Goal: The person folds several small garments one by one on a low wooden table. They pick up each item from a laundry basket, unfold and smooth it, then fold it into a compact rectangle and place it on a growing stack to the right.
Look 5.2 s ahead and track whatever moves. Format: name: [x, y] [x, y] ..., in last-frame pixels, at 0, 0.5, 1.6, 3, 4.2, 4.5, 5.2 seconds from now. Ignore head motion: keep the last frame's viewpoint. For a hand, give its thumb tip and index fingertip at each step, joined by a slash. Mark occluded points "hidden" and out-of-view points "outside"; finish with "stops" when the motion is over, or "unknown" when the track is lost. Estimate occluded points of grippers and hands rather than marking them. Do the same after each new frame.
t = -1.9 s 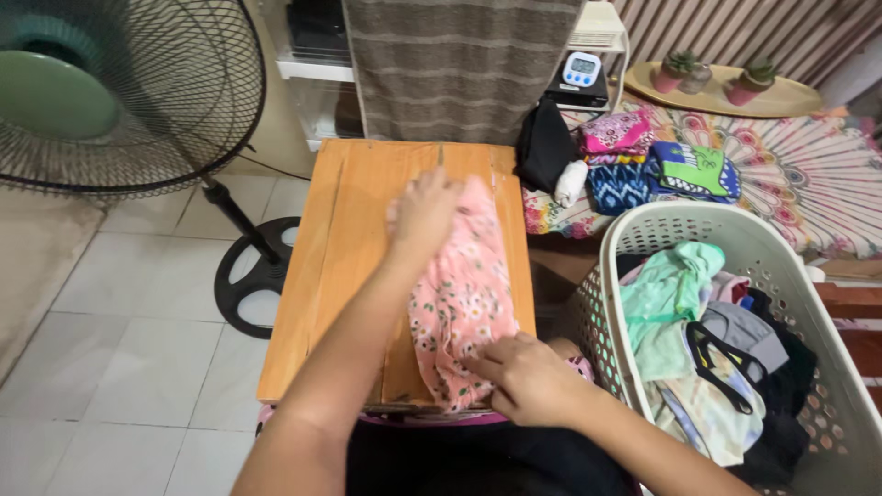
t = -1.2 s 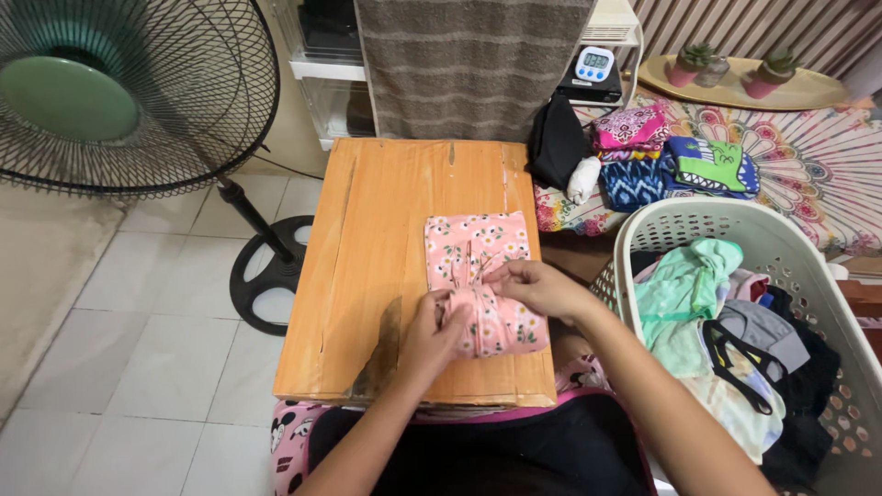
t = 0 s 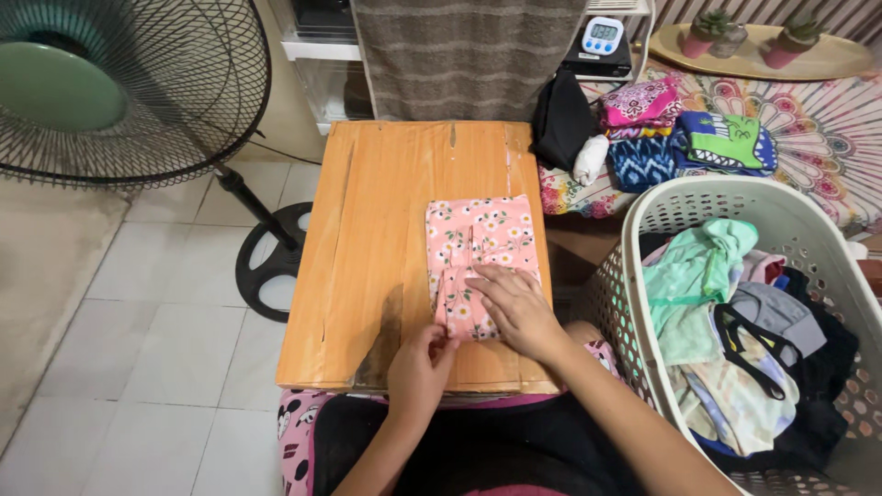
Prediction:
pink floral garment: [481, 266] [485, 268] [491, 296] [486, 286] [530, 261] [565, 235] [658, 147]
left hand: [458, 338]/[445, 337] [428, 338]/[425, 339] [457, 288]/[453, 278] [455, 314]/[451, 319] [521, 251]/[489, 207] [561, 217]/[522, 176] [562, 207]/[535, 178]
right hand: [486, 301]/[471, 281] [490, 303]/[474, 278] [524, 280]/[516, 264] [491, 272]/[482, 251] [573, 237]/[550, 232] [594, 230]/[618, 205] [648, 160]/[694, 152]

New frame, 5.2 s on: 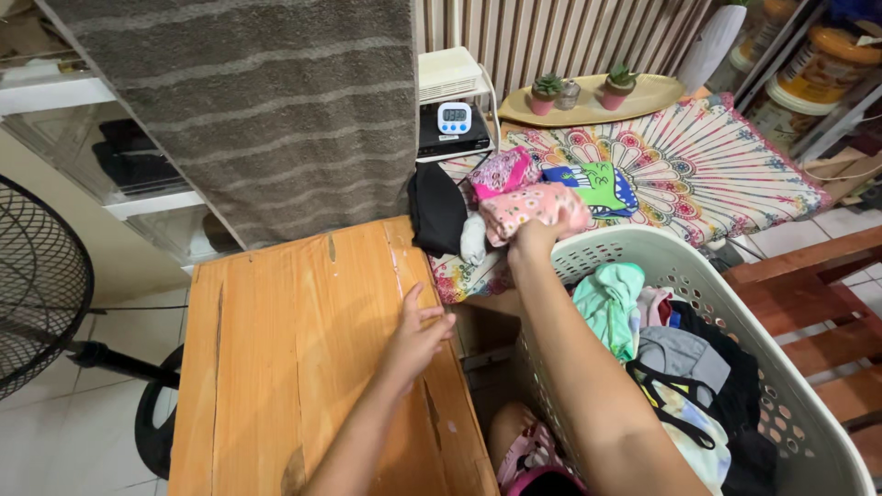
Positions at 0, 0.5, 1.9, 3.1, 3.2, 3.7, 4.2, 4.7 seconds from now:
pink floral garment: [533, 212] [532, 218] [529, 244] stops
yellow and blue tie-dye camisole: [685, 427] [685, 427] [641, 441] [335, 475] [350, 459] [375, 408] [360, 441] [363, 446]
left hand: [450, 316]/[419, 286] [457, 337]/[449, 313] [539, 467]/[534, 427] outside outside [356, 495]/[368, 450] [252, 485]/[233, 451] outside/[321, 484]
right hand: [528, 227]/[567, 209] [510, 223]/[535, 200] [660, 367]/[662, 388] [357, 408]/[341, 417] [391, 402]/[362, 413] [408, 383]/[353, 411] [465, 370]/[457, 362] outside

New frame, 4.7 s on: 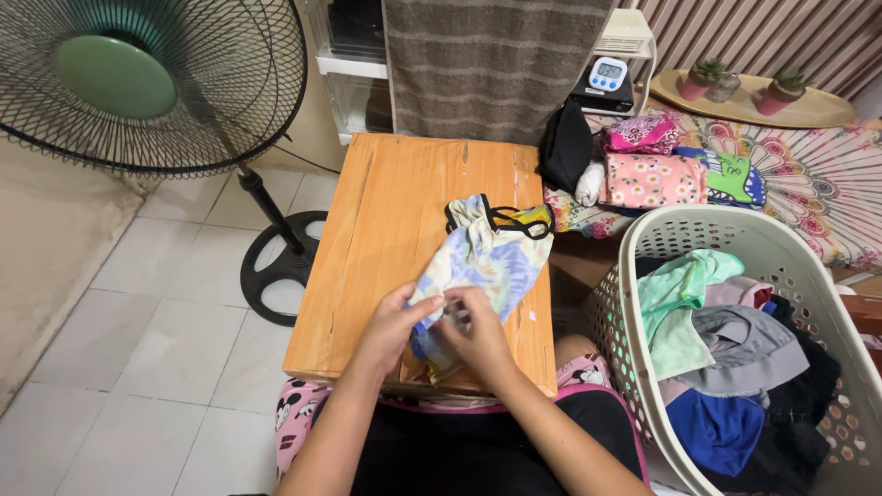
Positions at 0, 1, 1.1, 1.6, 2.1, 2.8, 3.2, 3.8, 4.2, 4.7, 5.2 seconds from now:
yellow and blue tie-dye camisole: [478, 276] [493, 272] [494, 272] [491, 272] [447, 286] [512, 296] [506, 326] [481, 300] [467, 349] [508, 295] [508, 289]
left hand: [438, 300]/[440, 290] [462, 295]/[462, 292] [458, 289]/[457, 288] [445, 272]/[451, 272] [265, 278]/[262, 270] [429, 258]/[437, 254] [494, 245]/[510, 254] [427, 242]/[444, 247] [412, 223]/[432, 222] [401, 373]/[408, 326] [408, 268]/[421, 275]
right hand: [439, 322]/[446, 292] [471, 301]/[466, 296] [467, 307]/[466, 296] [500, 285]/[493, 286] [618, 248]/[597, 249] [617, 264]/[614, 262] [513, 317]/[523, 280] [564, 273]/[521, 259] [477, 392]/[462, 401] [626, 334]/[609, 286] [624, 265]/[608, 275]

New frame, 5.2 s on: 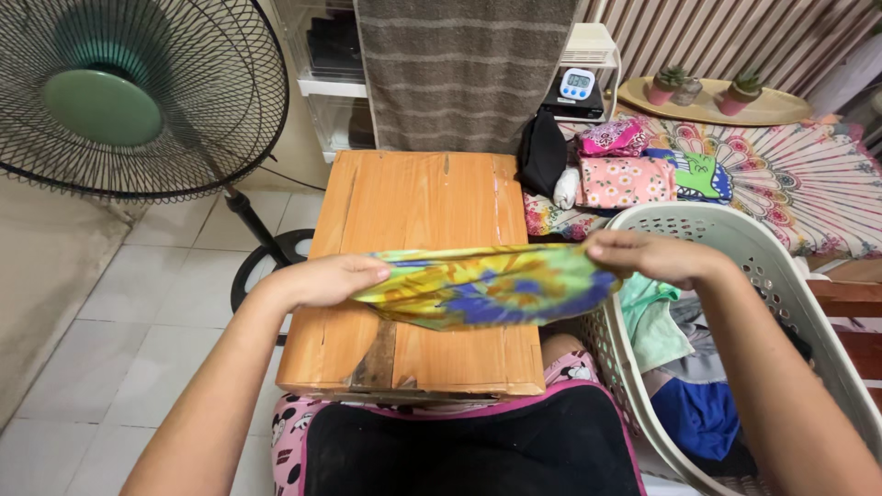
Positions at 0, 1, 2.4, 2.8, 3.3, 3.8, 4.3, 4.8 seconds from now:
yellow and blue tie-dye camisole: [485, 287] [466, 305] [465, 319] [471, 312] [414, 282] [441, 291] [449, 281] [479, 255]
left hand: [387, 272]/[401, 278] [374, 336]/[372, 294] [404, 314]/[398, 314] [449, 266]/[455, 267] [177, 201]/[186, 216] [302, 276]/[299, 260] [245, 238]/[241, 202] [156, 192]/[156, 182]
right hand: [592, 256]/[579, 268] [567, 320]/[557, 292] [529, 343]/[512, 303] [470, 295]/[459, 284] [619, 309]/[619, 309] [654, 256]/[621, 227] [661, 245]/[679, 191] [825, 202]/[828, 201]

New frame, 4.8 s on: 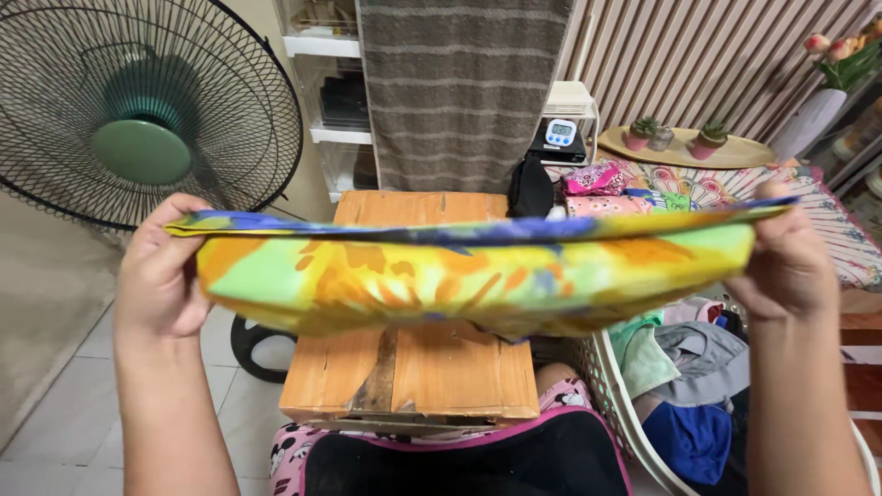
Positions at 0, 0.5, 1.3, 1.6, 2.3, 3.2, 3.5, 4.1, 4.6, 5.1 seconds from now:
yellow and blue tie-dye camisole: [475, 273] [452, 341] [440, 335] [440, 335] [448, 328] [448, 250] [443, 264] [444, 303] [437, 356] [427, 321]
left hand: [200, 223]/[201, 214] [282, 233]/[286, 237] [326, 283]/[320, 273] [355, 356]/[337, 361] [319, 303]/[318, 299] [308, 233]/[301, 209] [311, 242]/[302, 218] [260, 281]/[258, 274] [327, 292]/[322, 296] [333, 260]/[317, 249]
right hand: [765, 225]/[768, 225] [615, 225]/[609, 211] [545, 281]/[552, 265] [542, 343]/[544, 329] [580, 264]/[567, 268] [599, 200]/[598, 195] [589, 216]/[590, 191] [636, 245]/[636, 239] [533, 271]/[533, 272] [512, 249]/[517, 239]

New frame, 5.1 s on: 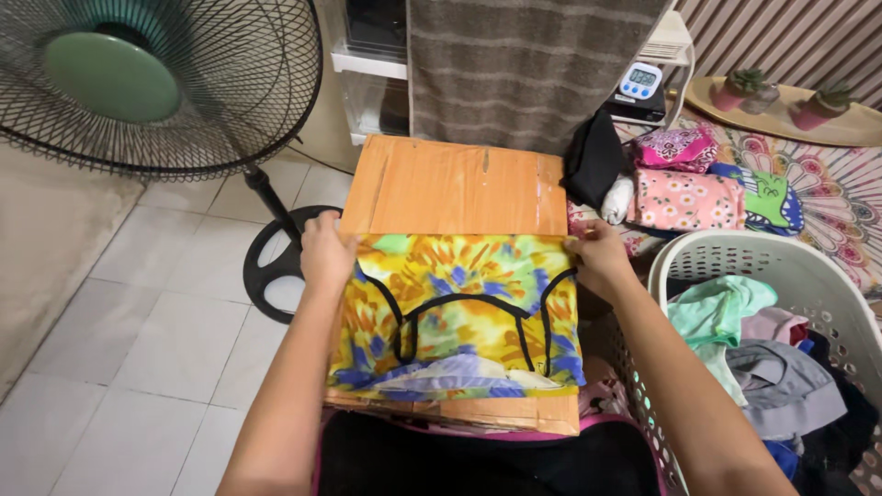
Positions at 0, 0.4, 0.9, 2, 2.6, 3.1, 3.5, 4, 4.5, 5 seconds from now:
yellow and blue tie-dye camisole: [459, 314] [460, 314] [458, 330] [475, 322] [489, 315] [499, 319] [495, 320] [484, 314] [467, 329] [473, 323]
left hand: [357, 236]/[340, 221] [413, 395]/[413, 368] [385, 433]/[389, 432] [374, 382]/[363, 362] [511, 405]/[523, 388] [593, 420]/[598, 404] [593, 378]/[586, 368] [519, 378]/[521, 367] [446, 388]/[434, 381] [444, 416]/[451, 387]
right hand: [567, 240]/[574, 228] [516, 370]/[512, 346] [526, 425]/[501, 419] [356, 237]/[356, 228] [481, 241]/[477, 226] [569, 237]/[569, 232] [562, 252]/[570, 255] [503, 211]/[507, 199] [441, 238]/[440, 234] [521, 409]/[495, 384]

